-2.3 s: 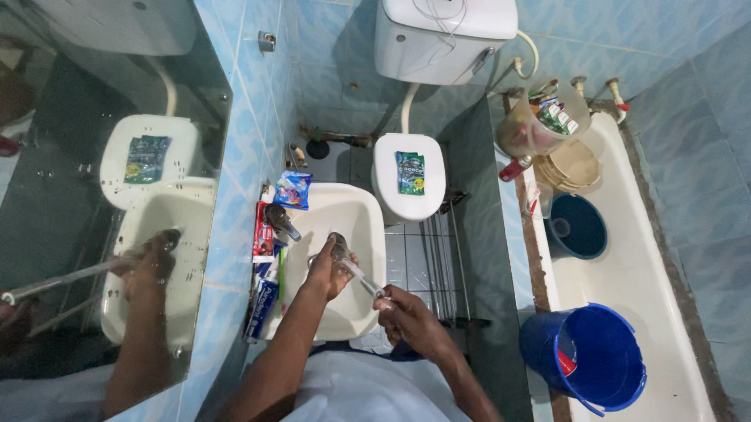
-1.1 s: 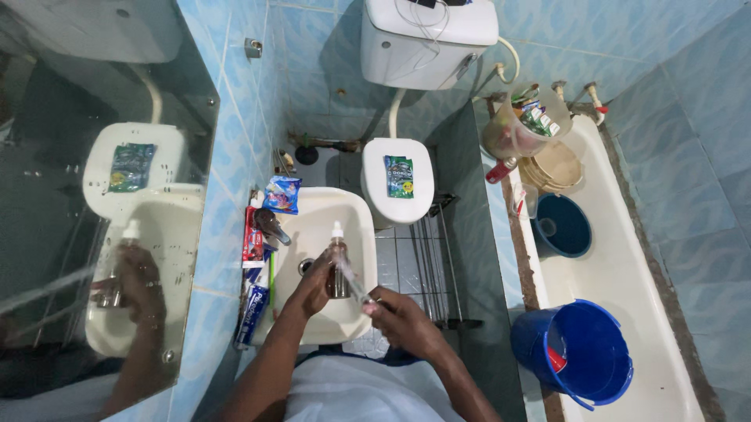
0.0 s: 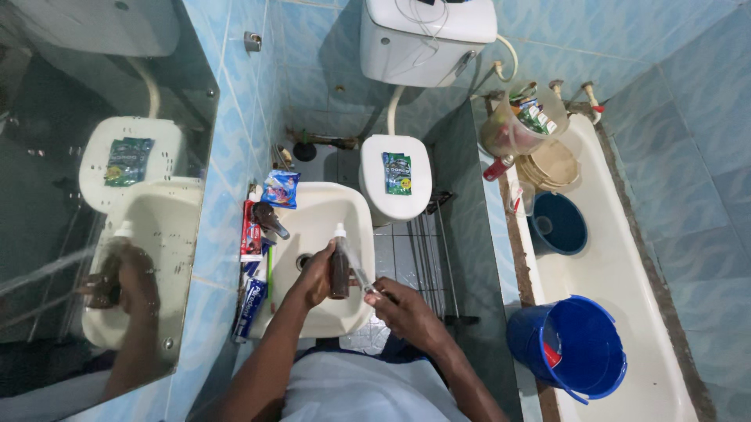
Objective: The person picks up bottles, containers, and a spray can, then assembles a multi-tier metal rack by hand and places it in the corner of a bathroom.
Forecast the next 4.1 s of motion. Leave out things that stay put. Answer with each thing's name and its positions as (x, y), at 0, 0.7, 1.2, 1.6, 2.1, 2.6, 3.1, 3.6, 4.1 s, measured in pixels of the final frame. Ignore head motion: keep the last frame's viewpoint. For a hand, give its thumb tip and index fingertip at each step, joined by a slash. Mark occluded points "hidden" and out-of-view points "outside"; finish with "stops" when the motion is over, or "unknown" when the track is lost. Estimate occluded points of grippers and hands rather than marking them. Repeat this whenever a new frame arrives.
clear spray bottle with brown liquid: (339, 270) (334, 267) (330, 273) (327, 277) (315, 286) (313, 281) (358, 254) (363, 281) (390, 259)
white spray pump top with tube: (340, 231) (328, 228) (339, 243) (321, 237) (312, 244) (314, 242) (366, 233) (392, 250) (406, 234)
clear-handled scrubbing brush: (359, 273) (359, 275) (350, 282) (365, 271) (336, 282) (336, 296) (359, 293) stops
left hand: (329, 242)/(348, 254) (333, 246)/(335, 242) (346, 268)/(344, 248) (335, 254)/(330, 249) (323, 259)/(323, 254) (332, 263)/(323, 256) (371, 258)/(361, 236) (399, 277)/(399, 262) (402, 272)/(393, 245)
right hand: (369, 296)/(374, 309) (369, 298)/(371, 311) (359, 298)/(362, 307) (362, 275)/(364, 278) (361, 295)/(352, 281) (360, 299)/(358, 289) (369, 219)/(379, 236) (394, 240)/(405, 255) (401, 229)/(409, 241)

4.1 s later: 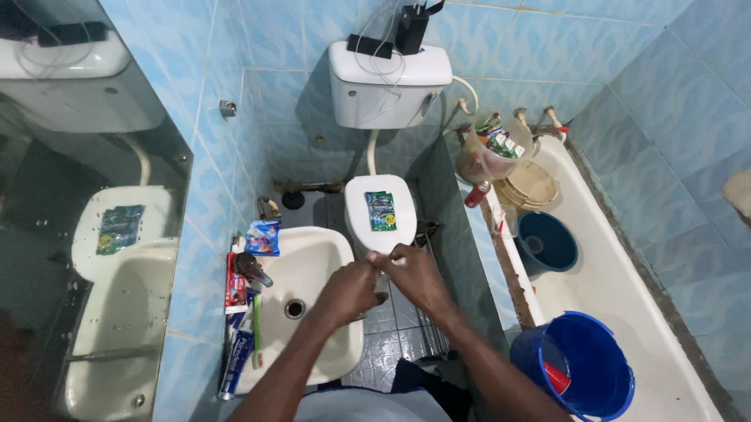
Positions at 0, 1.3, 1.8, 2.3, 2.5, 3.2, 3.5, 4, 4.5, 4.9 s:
clear spray bottle with brown liquid: (373, 287) (367, 297) (358, 286) (358, 274) (357, 273) (359, 291) (360, 292) (385, 282) (402, 291) (431, 325)
white spray pump top with tube: (383, 260) (398, 266) (432, 242) (455, 241) (458, 248) (463, 262) (464, 265) (449, 270) (430, 297) (454, 331)
left hand: (384, 300)/(375, 274) (385, 309)/(393, 275) (380, 296)/(386, 271) (379, 281)/(382, 260) (380, 278)/(381, 258) (379, 296)/(377, 282) (384, 298)/(378, 285) (408, 291)/(410, 268) (419, 305)/(434, 276) (439, 347)/(467, 315)
right hand: (377, 255)/(388, 268) (395, 278)/(391, 264) (429, 254)/(425, 234) (459, 249)/(452, 232) (463, 254)/(457, 242) (478, 258)/(453, 256) (479, 260)/(453, 259) (464, 274)/(448, 265) (436, 303)/(434, 287) (459, 341)/(462, 323)

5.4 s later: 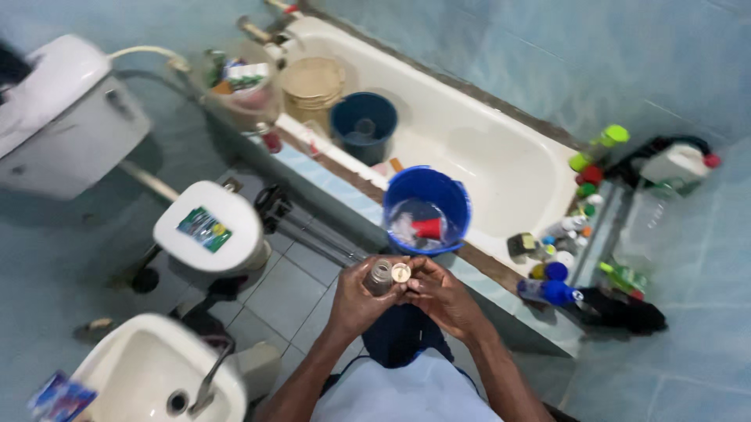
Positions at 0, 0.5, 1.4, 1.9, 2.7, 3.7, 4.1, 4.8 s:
clear spray bottle with brown liquid: (379, 279) (525, 263) (559, 265) (546, 256) (499, 229) (467, 206) (461, 194) (467, 183)
white spray pump top with tube: (401, 273) (548, 262) (581, 264) (565, 230) (515, 199) (482, 181) (484, 178) hidden
black cloth: (630, 313) (649, 304) (680, 299) (552, 261) (523, 218) (491, 204) (493, 203) (472, 171)
left hand: (406, 285)/(403, 262) (548, 273)/(545, 257) (582, 276)/(577, 262) (562, 248)/(561, 237) (513, 209)/(508, 196) (484, 189)/(479, 176) (488, 187)/(483, 174) (481, 171)/(481, 153)
right hand: (413, 280)/(407, 269) (660, 312)/(669, 307) (707, 307)/(706, 308) (579, 247)/(583, 240) (538, 215)/(546, 209) (503, 191)/(505, 180) (510, 186)/(512, 177) (489, 175)/(491, 156)

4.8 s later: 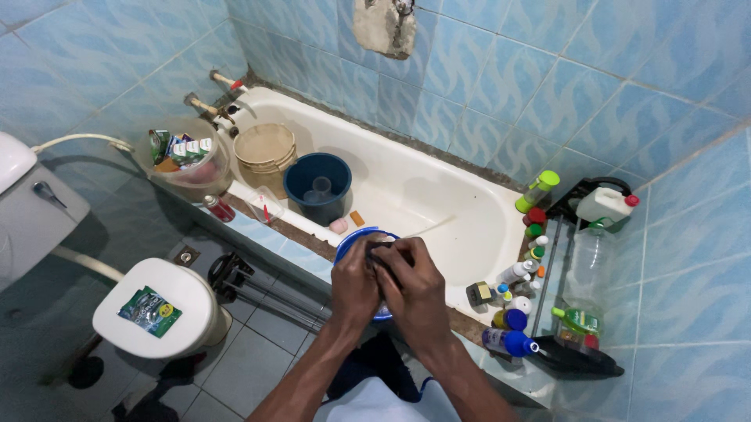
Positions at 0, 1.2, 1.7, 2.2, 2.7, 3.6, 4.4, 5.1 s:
clear spray bottle with brown liquid: (371, 267) (419, 274) (453, 291) (481, 312) (455, 313) (340, 307) (330, 307) (369, 317)
white spray pump top with tube: hidden (437, 260) (473, 290) (502, 313) (478, 305) (421, 287) (427, 279) (390, 310)
black cloth: (380, 252) (441, 301) (527, 331) (591, 361) (597, 373) stops
left hand: (384, 255)/(383, 236) (429, 274)/(435, 253) (475, 300)/(471, 284) (501, 324)/(501, 307) (481, 316)/(476, 301) (367, 311)/(363, 283) (349, 316)/(348, 285) (392, 332)/(387, 273)
right hand: (378, 268)/(377, 249) (444, 269)/(447, 260) (552, 326)/(554, 319) (597, 369)/(613, 350) (547, 339)/(553, 330) (416, 299)/(404, 275) (412, 290)/(409, 270) (384, 335)/(367, 298)

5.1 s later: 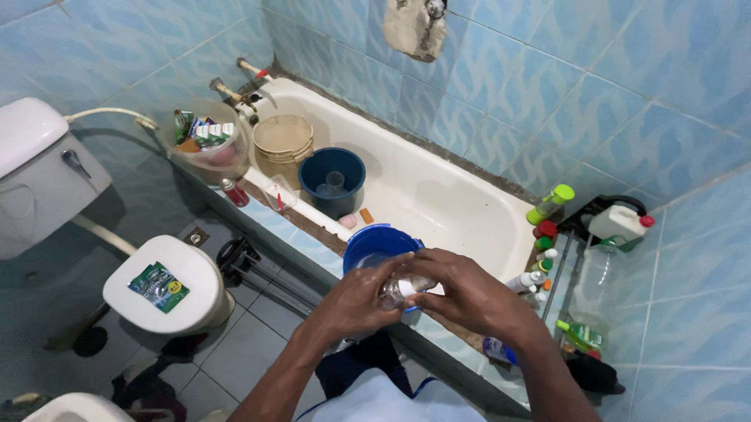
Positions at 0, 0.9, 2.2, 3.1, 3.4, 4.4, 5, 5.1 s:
clear spray bottle with brown liquid: (388, 294) (479, 323) (520, 339) (530, 364) (520, 336) (483, 311) (479, 289) (467, 274)
white spray pump top with tube: (414, 285) (504, 316) (558, 341) (597, 345) (572, 300) (525, 276) (501, 245) (478, 223)
left hand: (411, 309)/(409, 253) (481, 344)/(512, 298) (526, 365)/(556, 312) (548, 388)/(544, 381) (528, 340)/(529, 348) (496, 320)/(492, 321) (503, 298)/(493, 294) (480, 261)/(485, 268)
right hand: (408, 308)/(392, 272) (495, 318)/(512, 325) (544, 346)/(544, 337) (583, 350)/(570, 338) (579, 312)/(548, 295) (522, 251)/(511, 248) (540, 228)/(516, 219) (553, 241)/(530, 223)

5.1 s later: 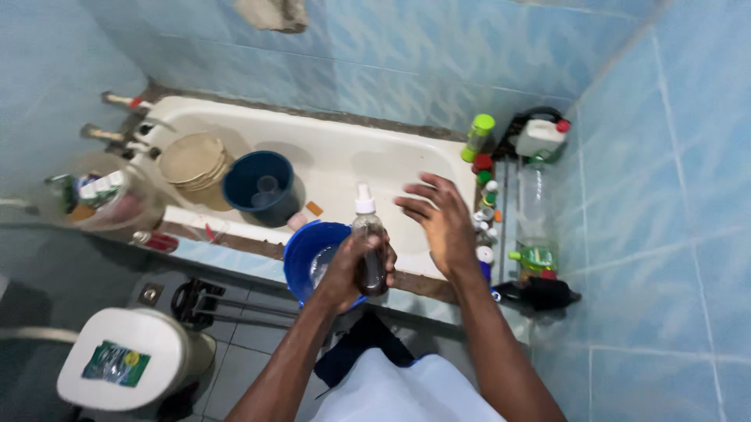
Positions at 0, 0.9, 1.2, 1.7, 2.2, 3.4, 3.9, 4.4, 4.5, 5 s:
clear spray bottle with brown liquid: (370, 253) (253, 301) (271, 323) (400, 331) (441, 296) (467, 194) stops
white spray pump top with tube: (365, 199) (235, 266) (264, 292) (428, 309) (482, 278) (472, 184) (476, 186) stops
left hand: (377, 237)/(388, 240) (264, 307)/(234, 304) (283, 334)/(254, 332) (393, 361)/(384, 336) (440, 318)/(431, 292) (433, 194)/(426, 185) (418, 191)/(414, 185) (366, 228)/(363, 229) (347, 262)/(344, 257) (289, 315)/(290, 310)
right hand: (440, 192)/(420, 179) (279, 293)/(275, 290) (270, 331)/(274, 314) (400, 334)/(406, 324) (471, 281)/(465, 283) (470, 188)/(475, 183) (475, 191)/(478, 184) (427, 225)/(425, 222) (401, 257)/(396, 252) (361, 288)/(357, 289)

